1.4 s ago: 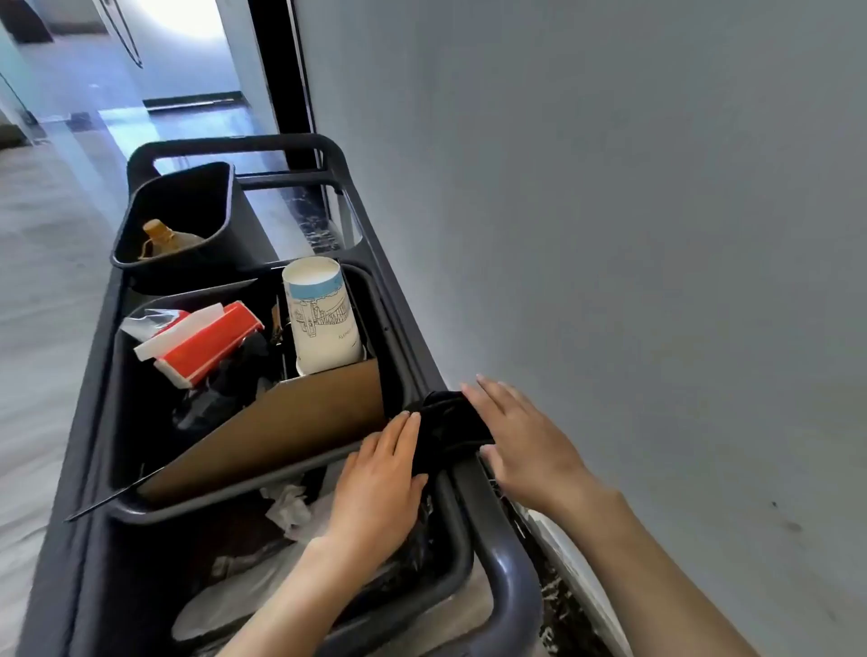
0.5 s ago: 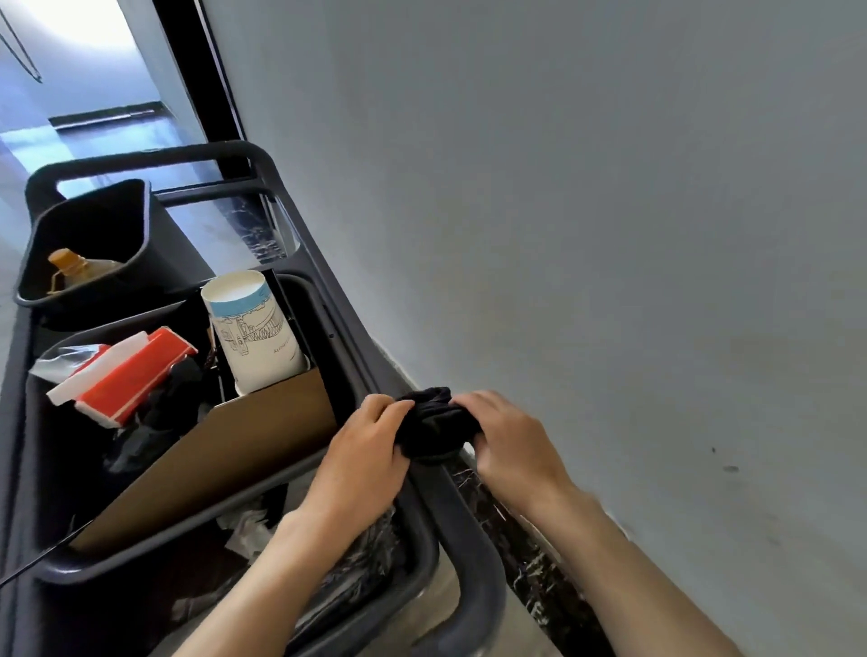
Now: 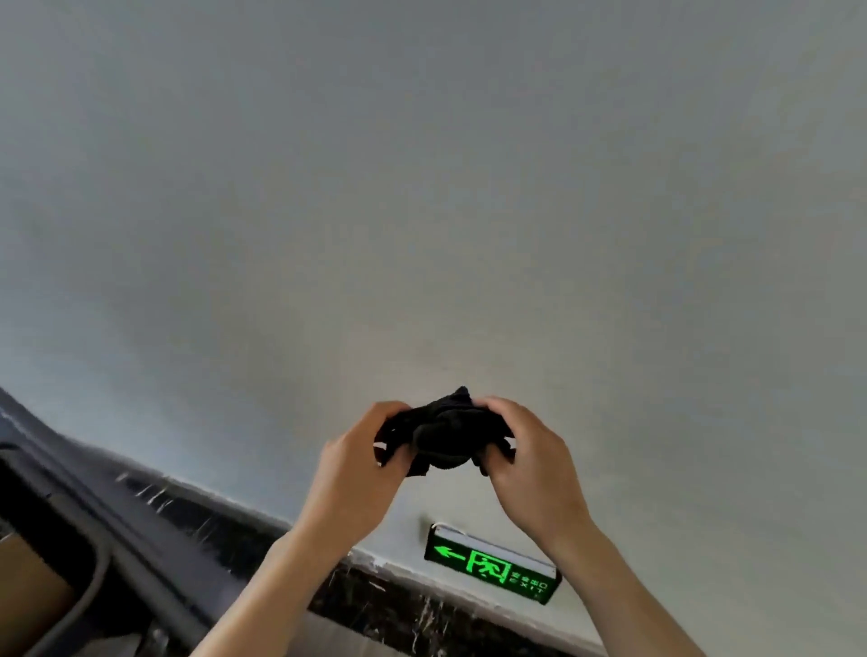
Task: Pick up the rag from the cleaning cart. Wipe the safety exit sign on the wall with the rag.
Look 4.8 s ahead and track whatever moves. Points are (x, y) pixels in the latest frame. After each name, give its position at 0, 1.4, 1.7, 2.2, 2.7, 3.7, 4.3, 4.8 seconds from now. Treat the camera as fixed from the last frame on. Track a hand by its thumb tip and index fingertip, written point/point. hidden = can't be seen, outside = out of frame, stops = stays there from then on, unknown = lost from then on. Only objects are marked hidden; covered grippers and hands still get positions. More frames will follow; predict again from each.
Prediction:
black rag: (447, 431) (547, 535) (528, 559) (534, 575) (533, 578) (440, 534) (452, 547) (497, 560)
left hand: (410, 443)/(420, 419) (520, 538)/(536, 525) (511, 564)/(519, 556) (494, 512)/(500, 492) (509, 482)/(528, 473) stops
right hand: (479, 440)/(467, 403) (548, 536)/(543, 521) (523, 558)/(525, 547) (532, 581)/(536, 564) (530, 583)/(536, 569) (434, 572)/(436, 537) (464, 561)/(461, 535) (502, 583)/(504, 555)

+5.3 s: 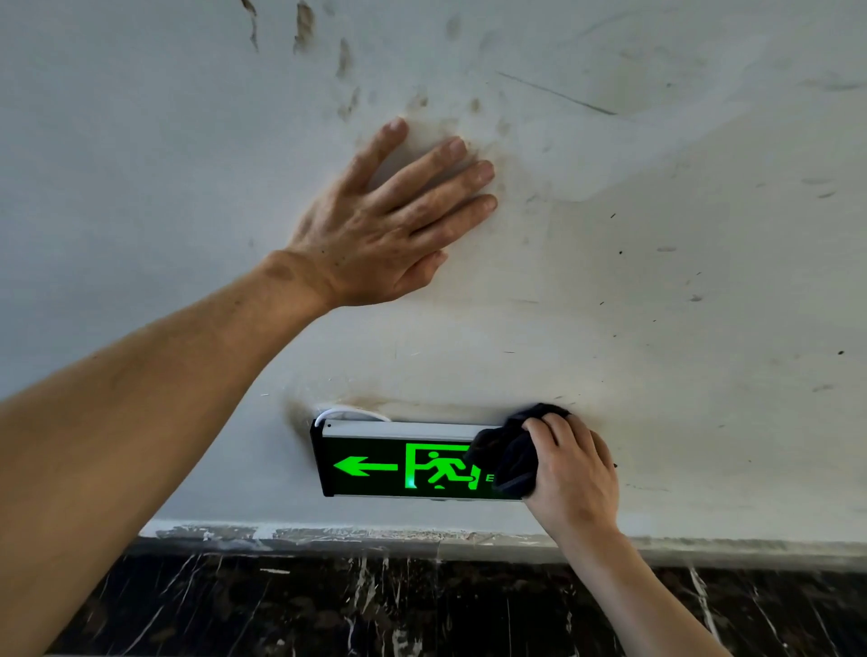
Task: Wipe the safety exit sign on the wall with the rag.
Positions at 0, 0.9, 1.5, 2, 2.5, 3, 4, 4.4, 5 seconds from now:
black rag: (518, 450) (544, 554) (574, 450) (572, 467) (552, 510) (548, 533) (457, 519) (384, 520) (319, 546)
right hand: (523, 488)/(530, 436) (534, 565)/(543, 535) (556, 453)/(586, 421) (568, 468)/(583, 447) (552, 497)/(561, 481) (552, 532)/(553, 526) (435, 511)/(437, 503) (366, 514)/(367, 505) (324, 567)/(316, 545)

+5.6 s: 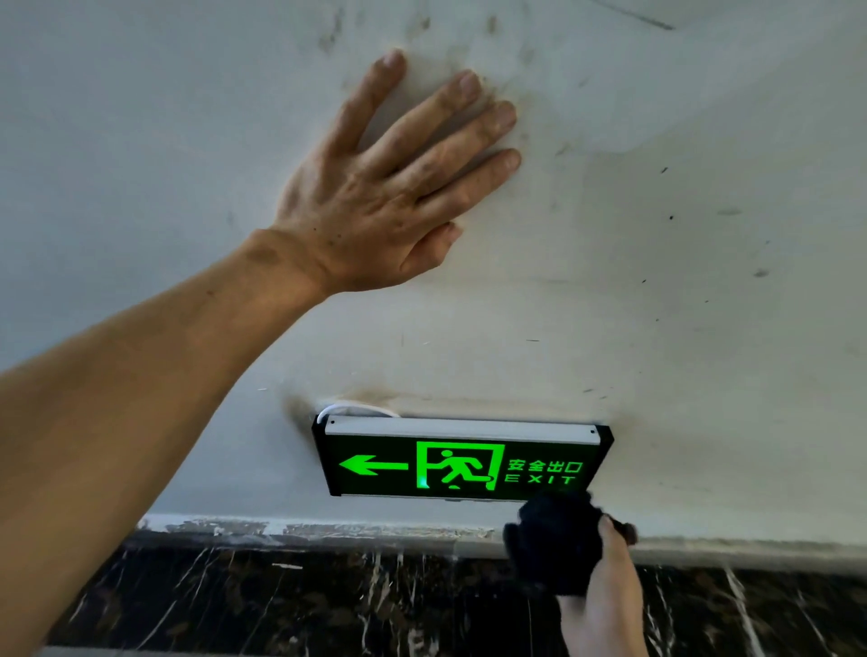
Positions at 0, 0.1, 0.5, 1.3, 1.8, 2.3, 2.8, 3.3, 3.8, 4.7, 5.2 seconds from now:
black rag: (559, 542) (605, 518) (569, 474) (371, 467) (314, 479) (362, 495) (490, 502) (552, 504) (559, 482) (547, 464) (410, 484)
left hand: (450, 192)/(504, 115) (451, 194)/(505, 117) (452, 192)/(506, 116) (453, 193)/(505, 118) (452, 192)/(503, 116) (451, 189)/(502, 116) (453, 190)/(503, 117) (454, 193)/(506, 119) (451, 192)/(503, 117) (453, 325)/(442, 235) (415, 472)/(425, 420)
right hand: (599, 512)/(591, 503) (616, 501)/(637, 484) (563, 454)/(571, 448) (378, 469)/(377, 443) (327, 485)/(323, 459) (362, 505)/(355, 484) (493, 505)/(500, 486) (546, 492)/(567, 486) (552, 469)/(570, 457) (548, 460)/(569, 418) (431, 469)/(420, 370)

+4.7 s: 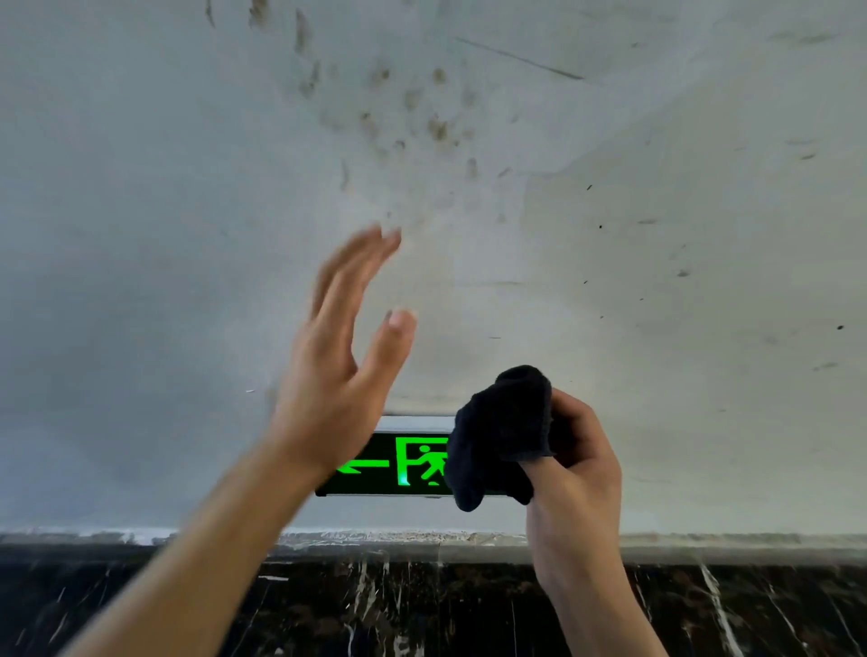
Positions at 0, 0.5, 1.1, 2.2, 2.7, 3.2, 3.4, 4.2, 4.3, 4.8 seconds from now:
black rag: (499, 433) (381, 455) (303, 437) (305, 483) (317, 513) (401, 537) (401, 524) (450, 471) (452, 470) (457, 223)
left hand: (412, 312)/(404, 240) (385, 444)/(397, 407) (294, 427)/(297, 398) (300, 498)/(308, 475) (312, 526)/(321, 517) (396, 536)/(410, 515) (399, 511)/(407, 489) (413, 500)/(423, 442) (402, 491)/(419, 450) (280, 171)/(343, 194)
right hand: (498, 429)/(518, 395) (397, 438)/(387, 354) (431, 278)/(434, 211) (427, 278)/(431, 211) (428, 278)/(431, 210) (430, 278)/(432, 212) (436, 285)/(435, 217) (464, 477)/(464, 444) (476, 473)/(472, 445) (563, 264)/(529, 191)

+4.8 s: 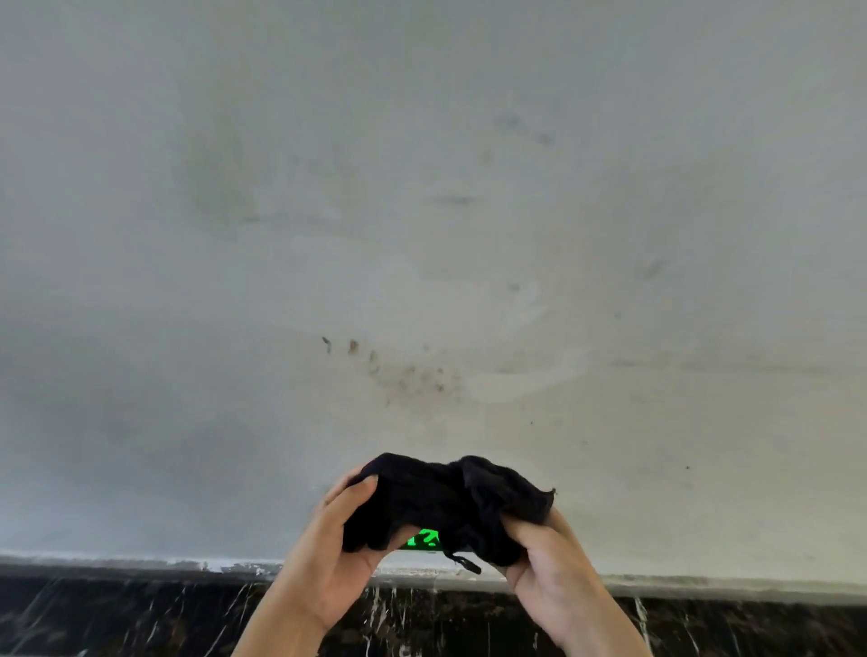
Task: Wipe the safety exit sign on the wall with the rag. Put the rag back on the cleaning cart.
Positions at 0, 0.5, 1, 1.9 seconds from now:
black rag: (444, 504) (395, 332) outside outside
left hand: (378, 488)/(398, 475) (254, 283)/(305, 252) unknown
right hand: (484, 524)/(473, 487) (510, 450)/(475, 332) (41, 413)/(35, 348) outside

